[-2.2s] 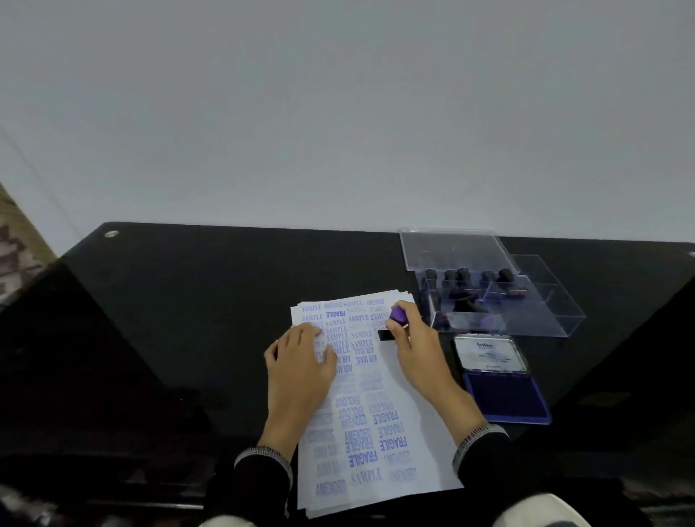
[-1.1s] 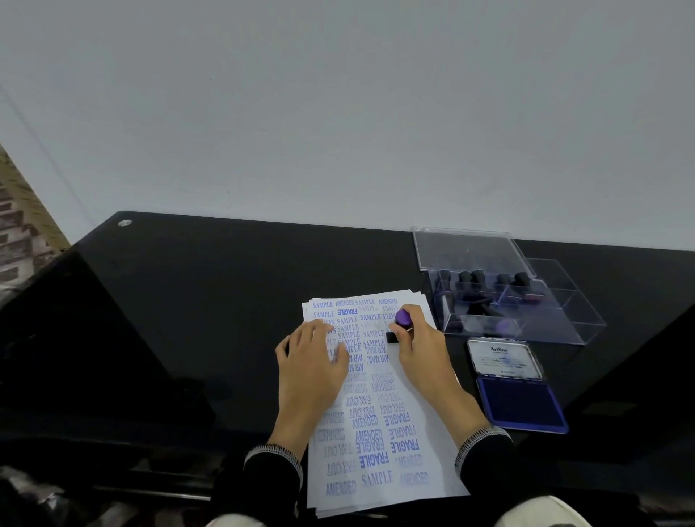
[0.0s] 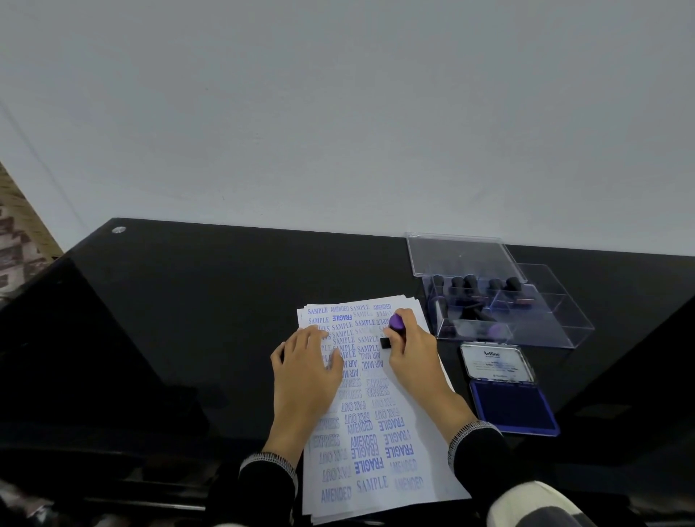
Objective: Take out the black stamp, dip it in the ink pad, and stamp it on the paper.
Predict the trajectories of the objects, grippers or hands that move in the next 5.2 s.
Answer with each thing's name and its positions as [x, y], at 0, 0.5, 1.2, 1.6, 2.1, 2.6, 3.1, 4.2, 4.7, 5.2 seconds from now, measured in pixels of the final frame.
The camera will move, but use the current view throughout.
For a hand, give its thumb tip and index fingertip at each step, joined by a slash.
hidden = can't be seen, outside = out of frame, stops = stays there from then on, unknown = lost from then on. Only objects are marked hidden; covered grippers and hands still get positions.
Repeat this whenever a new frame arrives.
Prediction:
black stamp with purple cap: [395, 331] [395, 331] [396, 332] [396, 332] [395, 332] [398, 330] [460, 333] [513, 295] [476, 310] hidden
right hand: [391, 329]/[391, 316] [391, 329]/[391, 318] [391, 331]/[391, 320] [391, 330]/[391, 321] [391, 331]/[390, 320] [391, 328]/[392, 318] [463, 327]/[460, 321] [507, 293]/[517, 283] [471, 310]/[476, 299] [465, 314]/[473, 302]

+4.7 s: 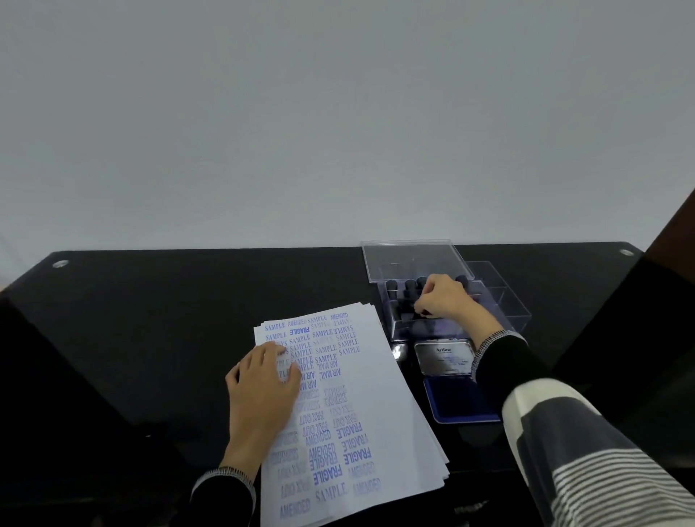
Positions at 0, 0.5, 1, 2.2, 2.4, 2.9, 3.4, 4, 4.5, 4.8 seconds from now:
black stamp with purple cap: hidden hidden [401, 315] [512, 377] [501, 380] [480, 382] [480, 382] [483, 385] [500, 371] [491, 365]
left hand: [294, 361]/[284, 346] [294, 361]/[284, 346] [294, 361]/[284, 347] [448, 418]/[428, 365] [446, 415]/[427, 366] [412, 374]/[416, 348] [279, 355]/[274, 338] [278, 360]/[268, 343] [278, 360]/[272, 348] [277, 360]/[273, 349]
right hand: [420, 310]/[424, 299] [417, 314]/[424, 303] [395, 312]/[409, 305] [503, 362]/[503, 372] [490, 370]/[491, 376] [469, 379]/[478, 384] [470, 381]/[477, 384] [471, 383]/[476, 384] [495, 356]/[494, 359] [488, 354]/[485, 356]

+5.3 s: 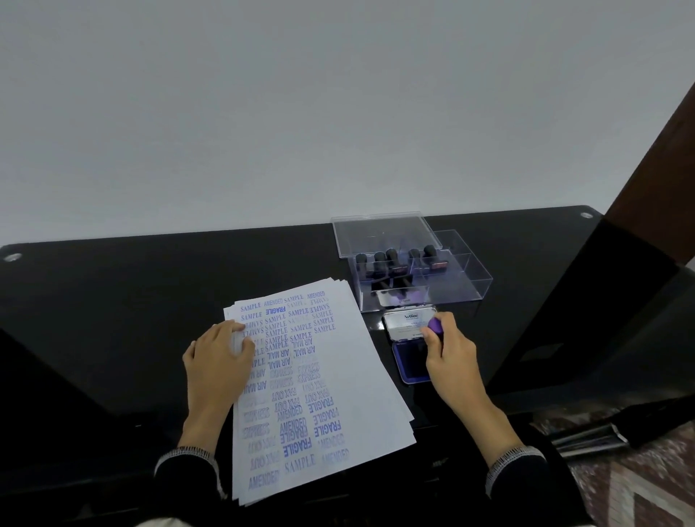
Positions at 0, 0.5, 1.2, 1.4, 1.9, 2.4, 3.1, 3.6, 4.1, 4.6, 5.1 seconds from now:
black stamp with purple cap: [434, 330] [433, 331] [418, 324] [370, 318] [326, 319] [324, 323] [322, 322] [327, 319] [380, 312] [394, 315] [459, 334]
left hand: [246, 337]/[243, 327] [247, 337]/[244, 327] [246, 337]/[244, 327] [247, 336]/[244, 328] [247, 335]/[244, 326] [247, 335]/[243, 327] [248, 335]/[243, 326] [247, 336]/[244, 326] [247, 334]/[244, 326] [249, 335]/[249, 327] [373, 346]/[372, 325]
right hand: [426, 328]/[427, 326] [425, 331]/[426, 332] [410, 323]/[409, 323] [366, 310]/[365, 310] [316, 312]/[322, 309] [313, 320]/[319, 312] [312, 319]/[318, 314] [316, 313]/[322, 312] [394, 301]/[385, 303] [409, 304]/[401, 303] [476, 323]/[467, 324]

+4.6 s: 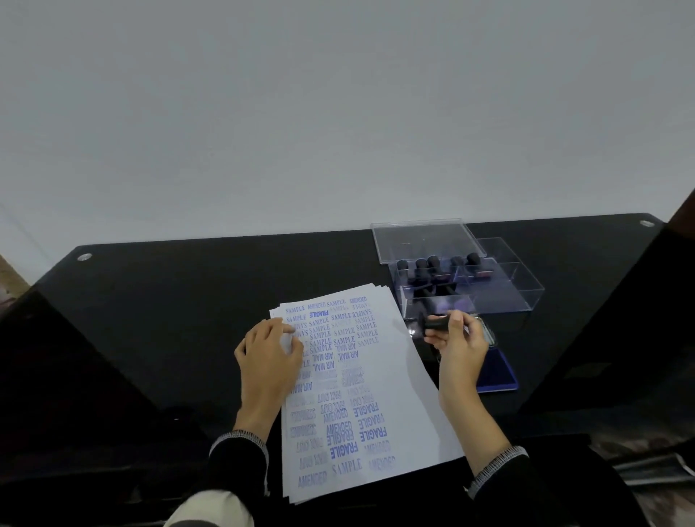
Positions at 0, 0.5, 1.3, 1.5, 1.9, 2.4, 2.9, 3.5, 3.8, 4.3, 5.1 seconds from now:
black stamp with purple cap: [441, 323] [511, 346] [470, 343] [470, 343] [466, 344] [467, 342] [463, 343] [464, 339] [460, 340] [467, 347] [418, 329]
left hand: [295, 337]/[294, 329] [420, 354]/[418, 332] [455, 386]/[440, 338] [449, 375]/[438, 336] [345, 331]/[350, 320] [307, 344]/[306, 328] [307, 344]/[308, 328] [308, 343]/[307, 328] [307, 344]/[308, 329] [307, 344]/[308, 329] [333, 344]/[312, 329]
right hand: [457, 312]/[448, 311] [530, 335]/[520, 336] [465, 344]/[463, 342] [468, 349]/[461, 341] [461, 353]/[454, 346] [468, 350]/[462, 342] [462, 348]/[463, 348] [464, 346]/[460, 342] [459, 350]/[456, 345] [465, 357]/[462, 351] [413, 321]/[410, 318]

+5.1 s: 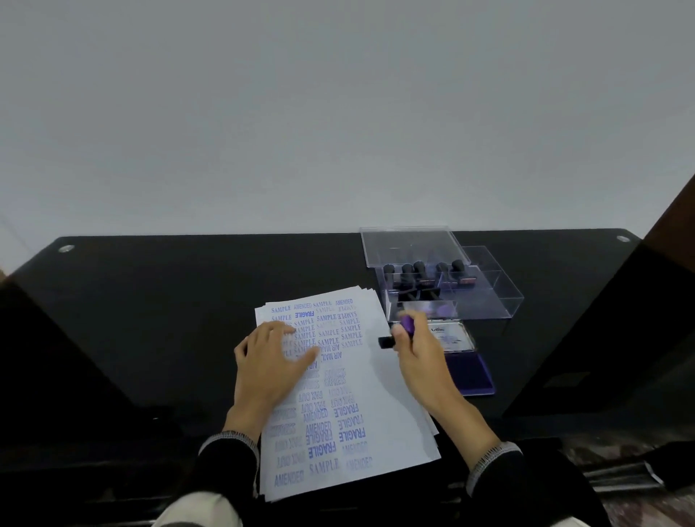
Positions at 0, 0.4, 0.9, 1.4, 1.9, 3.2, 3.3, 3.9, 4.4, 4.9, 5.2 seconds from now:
black stamp with purple cap: [400, 331] [363, 327] [355, 333] stops
left hand: [316, 345]/[296, 329] [319, 347]/[294, 327] [319, 350]/[295, 329] [319, 349]/[295, 330] [319, 349]/[295, 330] [319, 349]/[295, 330] [319, 349]/[295, 330] [320, 348]/[294, 331] [320, 349]/[296, 330] [320, 349]/[294, 330] [292, 334]/[269, 316]
right hand: [395, 324]/[393, 321] [358, 326]/[358, 324] [354, 333]/[352, 326] [353, 335]/[353, 328] [353, 337]/[353, 323] stops

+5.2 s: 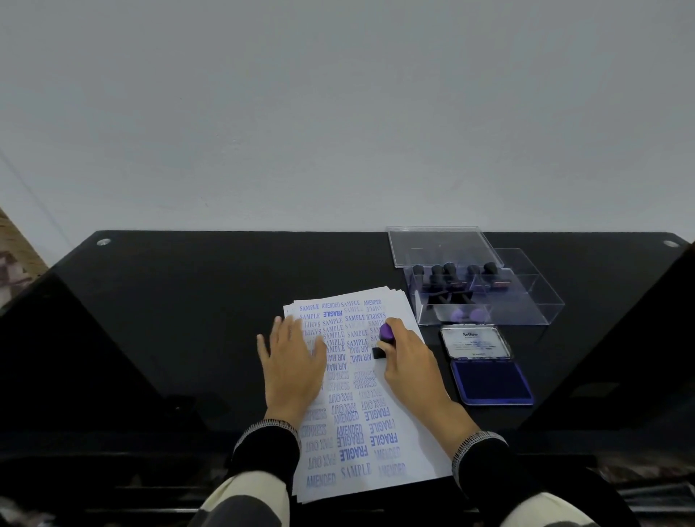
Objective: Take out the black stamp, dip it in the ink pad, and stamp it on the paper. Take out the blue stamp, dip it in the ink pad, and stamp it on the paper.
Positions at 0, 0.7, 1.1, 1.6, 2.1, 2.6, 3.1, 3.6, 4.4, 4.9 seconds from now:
black stamp with purple cap: [386, 339] [386, 339] [389, 337] [452, 328] [468, 284] [434, 288] [444, 280] [440, 289] [430, 306] [429, 312]
left hand: [321, 334]/[298, 315] [315, 335]/[282, 316] stops
right hand: [386, 344]/[384, 326] [386, 345]/[384, 326] [385, 337]/[385, 329] [456, 324]/[451, 316] [460, 282]/[468, 274] [420, 295]/[424, 282] [434, 277]/[438, 276] [437, 283]/[444, 285] [427, 302]/[420, 297] [439, 273]/[433, 275]

